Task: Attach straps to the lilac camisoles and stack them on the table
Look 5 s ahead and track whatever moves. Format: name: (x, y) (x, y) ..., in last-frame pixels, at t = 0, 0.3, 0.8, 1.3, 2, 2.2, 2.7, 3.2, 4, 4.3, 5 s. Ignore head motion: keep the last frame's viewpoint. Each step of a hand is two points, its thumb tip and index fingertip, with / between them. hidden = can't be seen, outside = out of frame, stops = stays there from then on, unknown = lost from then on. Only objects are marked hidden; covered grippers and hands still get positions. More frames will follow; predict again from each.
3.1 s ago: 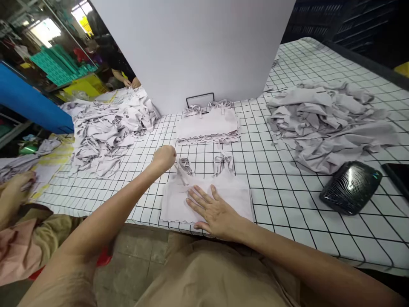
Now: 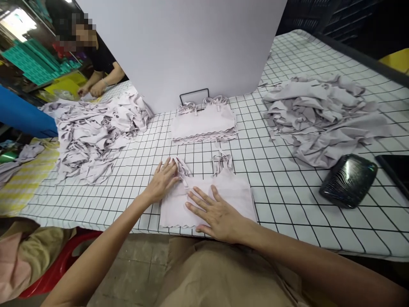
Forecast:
lilac camisole with scalloped hem: (206, 202) (207, 200) (206, 203) (205, 202) (203, 209) (205, 210) (204, 210) (204, 205) stops
left hand: (179, 177)/(183, 166) (166, 163)/(172, 158) (176, 157)/(177, 159) (189, 153)/(191, 152) (229, 174)/(236, 180) (232, 181)/(237, 184) (227, 178)/(237, 190) (229, 189)/(228, 191) (222, 192)/(219, 194) stops
right hand: (197, 228)/(186, 203) (198, 227)/(187, 204) (198, 226)/(187, 204) (215, 140)/(221, 144) (242, 195)/(234, 185) (238, 192)/(236, 189) (234, 191)/(236, 194) (230, 188)/(225, 178) (221, 185)/(223, 189) (219, 188)/(221, 193) (220, 189)/(221, 195)

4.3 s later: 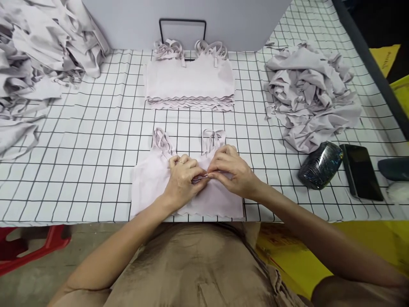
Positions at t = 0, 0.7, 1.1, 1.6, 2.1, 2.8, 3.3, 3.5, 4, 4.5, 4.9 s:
left hand: (209, 174)/(204, 178) (209, 175)/(203, 180) (208, 175)/(204, 179) (208, 178)/(203, 170) (173, 195)/(162, 164) unknown
right hand: (208, 171)/(209, 177) (209, 173)/(210, 179) (212, 169)/(216, 179) (214, 123)/(218, 130) (217, 200)/(224, 167) unknown

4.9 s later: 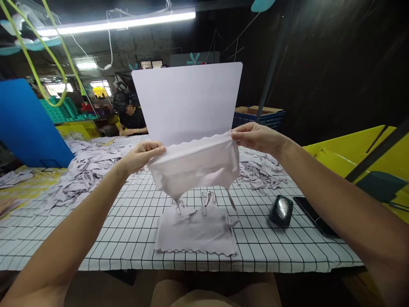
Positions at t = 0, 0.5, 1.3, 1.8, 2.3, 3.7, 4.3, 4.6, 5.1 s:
lilac camisole with scalloped hem: (195, 165) (195, 176) (202, 169) (202, 170) (195, 159) (193, 219) (191, 222) (195, 229) (190, 217)
left hand: (165, 148)/(161, 157) (183, 150)/(180, 154) (189, 159)/(192, 153) (184, 156)/(181, 157) (159, 160)/(157, 164) (154, 228)/(164, 230) (171, 196)/(173, 191) (174, 180)/(175, 178) (178, 182)/(179, 186)
right hand: (231, 134)/(228, 140) (206, 156)/(201, 150) (187, 143)/(194, 148) (198, 144)/(200, 148) (217, 128)/(223, 135) (226, 227)/(223, 227) (204, 189)/(202, 188) (181, 177)/(181, 178) (179, 180)/(181, 184)

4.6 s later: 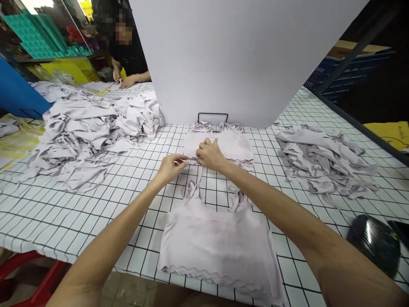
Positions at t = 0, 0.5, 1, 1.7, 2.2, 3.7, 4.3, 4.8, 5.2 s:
lilac camisole with scalloped hem: (215, 243) (216, 247) (216, 268) (215, 264) (212, 247) (208, 244) (210, 246) stops
left hand: (188, 162)/(189, 159) (196, 178)/(197, 181) (207, 211)/(206, 205) (197, 212)/(197, 212) (190, 222)/(186, 220) (190, 221)/(186, 226) (190, 222)/(186, 217) (178, 216)/(175, 202) (221, 205)/(220, 200)
right hand: (198, 157)/(198, 158) (199, 172)/(200, 178) (213, 201)/(210, 208) (202, 208)/(203, 211) (193, 212)/(192, 216) (189, 217)/(190, 223) (185, 177)/(195, 186) (215, 164)/(213, 164) (241, 172)/(250, 177)

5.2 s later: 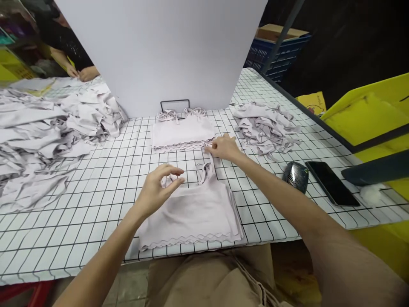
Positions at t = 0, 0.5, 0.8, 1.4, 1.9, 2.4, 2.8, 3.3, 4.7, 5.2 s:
lilac camisole with scalloped hem: (187, 215) (194, 216) (197, 217) (198, 217) (194, 214) (190, 216) stops
left hand: (184, 178)/(184, 174) (203, 149)/(204, 143) (208, 156)/(212, 168) (205, 183)/(204, 180) (204, 186)/(200, 185) (196, 199)/(192, 196) (197, 197)/(194, 200) stops
right hand: (205, 150)/(212, 153) (210, 156)/(207, 158) (216, 167)/(209, 167) (221, 165)/(215, 163) (206, 182)/(204, 186) (200, 188)/(200, 191) (196, 193)/(196, 197) stops

